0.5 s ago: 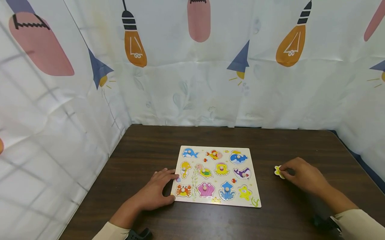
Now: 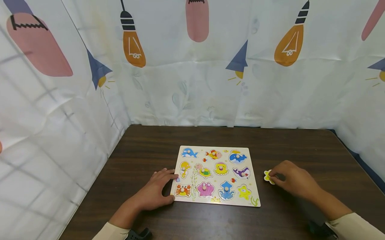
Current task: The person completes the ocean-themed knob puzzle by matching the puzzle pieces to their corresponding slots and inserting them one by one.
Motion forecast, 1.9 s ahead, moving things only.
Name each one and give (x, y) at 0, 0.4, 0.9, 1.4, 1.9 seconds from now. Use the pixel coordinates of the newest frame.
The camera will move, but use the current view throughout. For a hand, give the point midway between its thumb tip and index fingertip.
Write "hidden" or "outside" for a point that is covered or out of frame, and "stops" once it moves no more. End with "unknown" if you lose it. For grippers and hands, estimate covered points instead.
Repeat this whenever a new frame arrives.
yellow starfish puzzle piece: (269, 177) (263, 181) (256, 185) (248, 190) hidden
right hand: (267, 181) (260, 186) (253, 191) (244, 195) unknown

